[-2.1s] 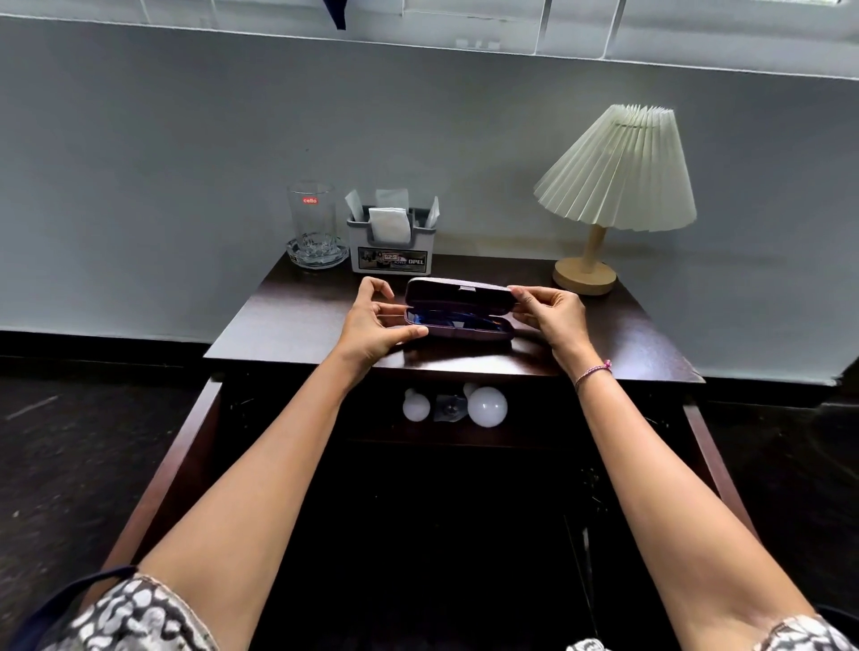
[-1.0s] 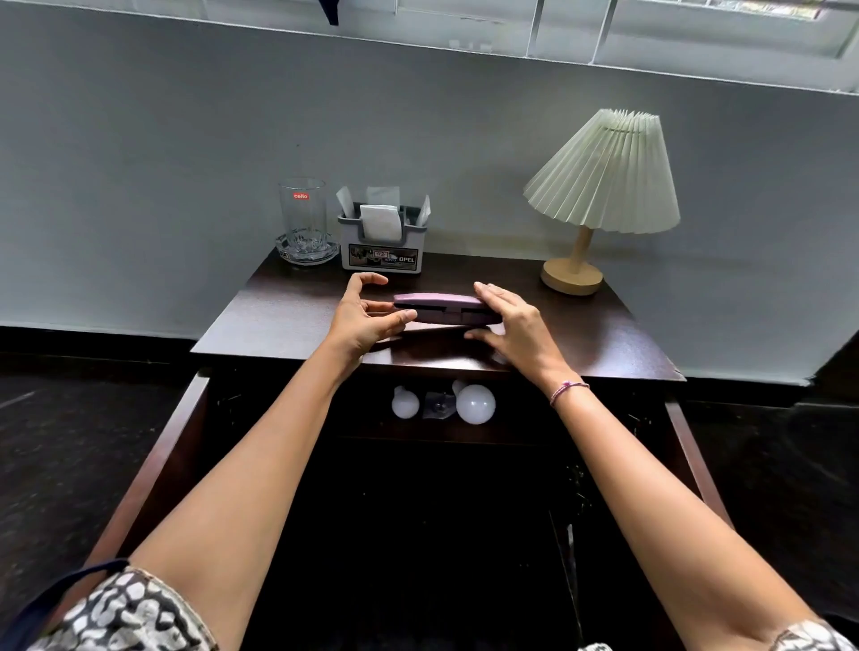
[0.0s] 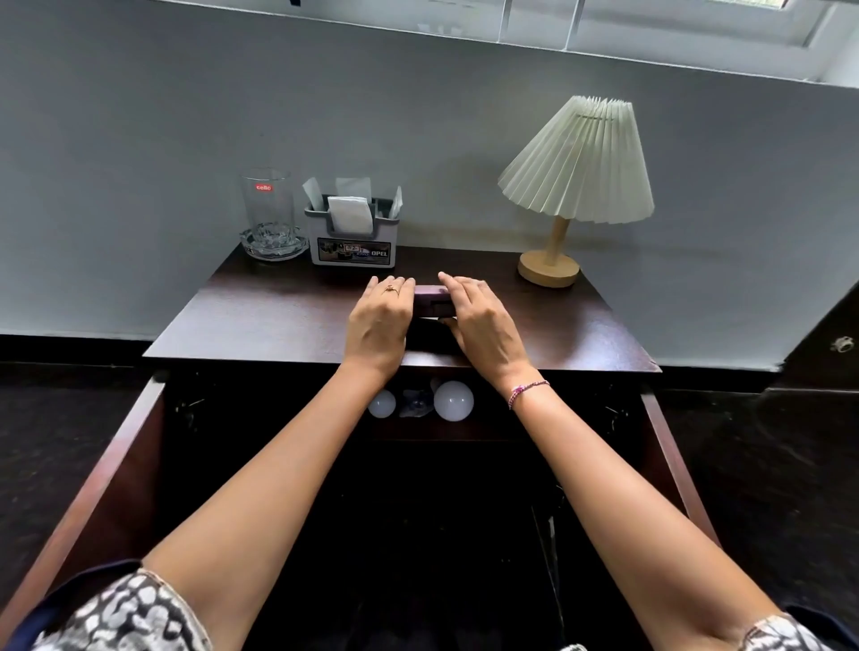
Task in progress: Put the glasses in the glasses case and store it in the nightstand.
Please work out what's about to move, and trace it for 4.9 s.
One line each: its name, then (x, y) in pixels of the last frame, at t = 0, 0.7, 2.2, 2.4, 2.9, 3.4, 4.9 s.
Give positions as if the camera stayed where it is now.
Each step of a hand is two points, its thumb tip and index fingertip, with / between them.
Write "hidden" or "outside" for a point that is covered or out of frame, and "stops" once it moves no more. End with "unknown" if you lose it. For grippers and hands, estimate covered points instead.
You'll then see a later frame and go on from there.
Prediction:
purple glasses case: (429, 299) (424, 297) (417, 301) (418, 299) (379, 319) (359, 372) (321, 419)
left hand: (391, 302)/(407, 270) (400, 317)/(411, 294) (386, 314)/(363, 279) (374, 294)/(375, 291) (336, 316)/(322, 312) (302, 367)/(293, 360) (267, 437)/(271, 413)
right hand: (456, 316)/(447, 273) (458, 310)/(433, 269) (434, 319)/(447, 291) (438, 317)/(452, 288) (415, 318)/(427, 305) (406, 368)/(423, 356) (360, 441)/(365, 414)

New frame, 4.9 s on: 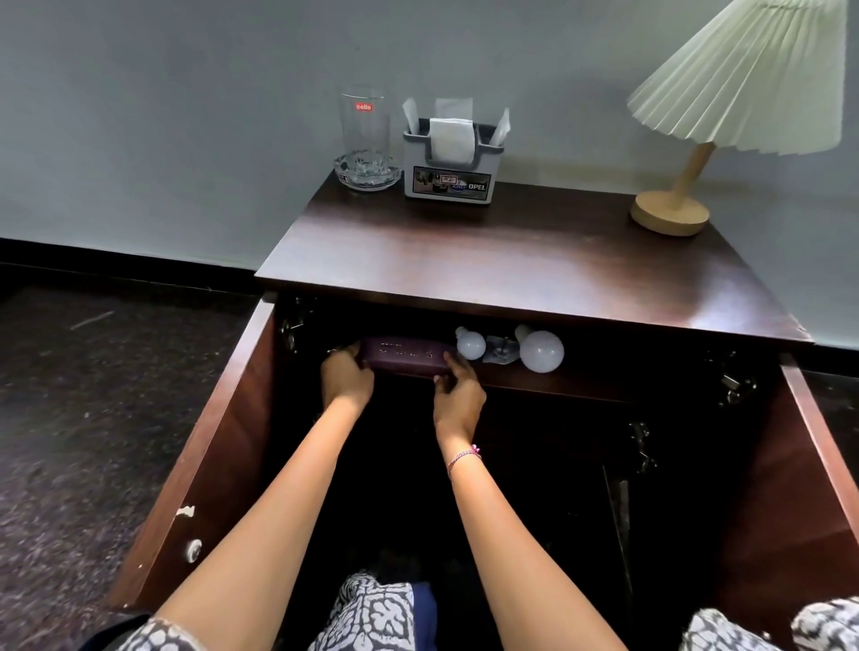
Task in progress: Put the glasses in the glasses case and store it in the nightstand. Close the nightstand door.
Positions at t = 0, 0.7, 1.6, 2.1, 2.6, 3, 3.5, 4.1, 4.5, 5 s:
purple glasses case: (407, 356) (406, 352) (403, 340) (406, 333) stops
dark wooden nightstand door: (215, 463) (215, 463) (215, 463) (215, 463) (215, 463) (215, 463) (215, 463) (215, 463) (234, 449) (295, 417)
dark wooden nightstand door: (799, 497) (799, 497) (799, 497) (799, 497) (799, 497) (799, 497) (799, 497) (799, 497) (795, 526) (749, 502)
left hand: (357, 367)/(359, 345) (376, 392)/(381, 344) (397, 384)/(390, 338) (423, 394)/(408, 348) (456, 384)/(434, 325) (507, 403)/(470, 302) outside/(325, 524) outside/(179, 541) outside/(161, 570) (362, 564)/(328, 491)
right hand: (444, 381)/(450, 356) (422, 414)/(421, 366) (419, 390)/(415, 344) (430, 390)/(423, 348) (470, 405)/(473, 336) (538, 507)/(558, 357) outside/(801, 600) outside outside (787, 586)/(782, 560)

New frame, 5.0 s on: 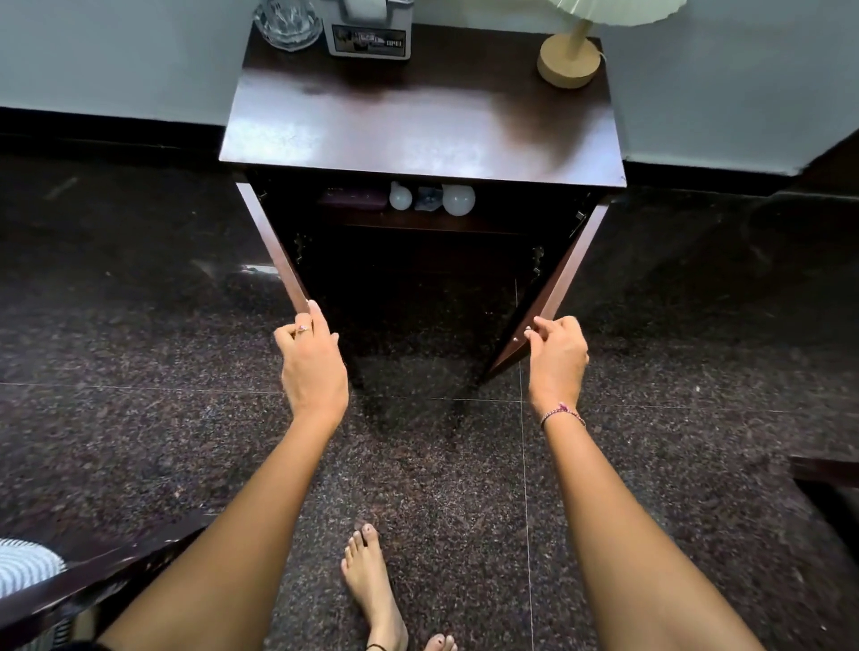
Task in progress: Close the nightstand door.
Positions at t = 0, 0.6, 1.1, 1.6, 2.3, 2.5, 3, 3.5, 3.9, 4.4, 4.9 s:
dark wooden nightstand door: (279, 266) (308, 261) (321, 252) (325, 256) (330, 249) (332, 244) (342, 235) (354, 228) (356, 222) (349, 211) (348, 208)
dark wooden nightstand door: (553, 293) (541, 272) (527, 256) (528, 264) (519, 252) (519, 251) (509, 241) (501, 235) (499, 229) (503, 221) (504, 218)
left hand: (332, 335)/(308, 304) (363, 295)/(348, 299) (385, 277)/(358, 292) (378, 312)/(370, 285) (371, 281)/(375, 284) (374, 278)/(381, 278) (381, 261)/(389, 261) (395, 242)/(393, 247) (397, 234)/(393, 242) (399, 226)/(396, 230) (401, 217)/(397, 224)
right hand: (534, 326)/(541, 317) (497, 299)/(496, 313) (471, 273)/(477, 294) (480, 299)/(483, 297) (466, 282)/(464, 277) (467, 283)/(463, 276) (456, 266)/(458, 263) (448, 252)/(452, 253) (446, 244)/(449, 244) (445, 237)/(448, 238) (447, 232)/(451, 232)

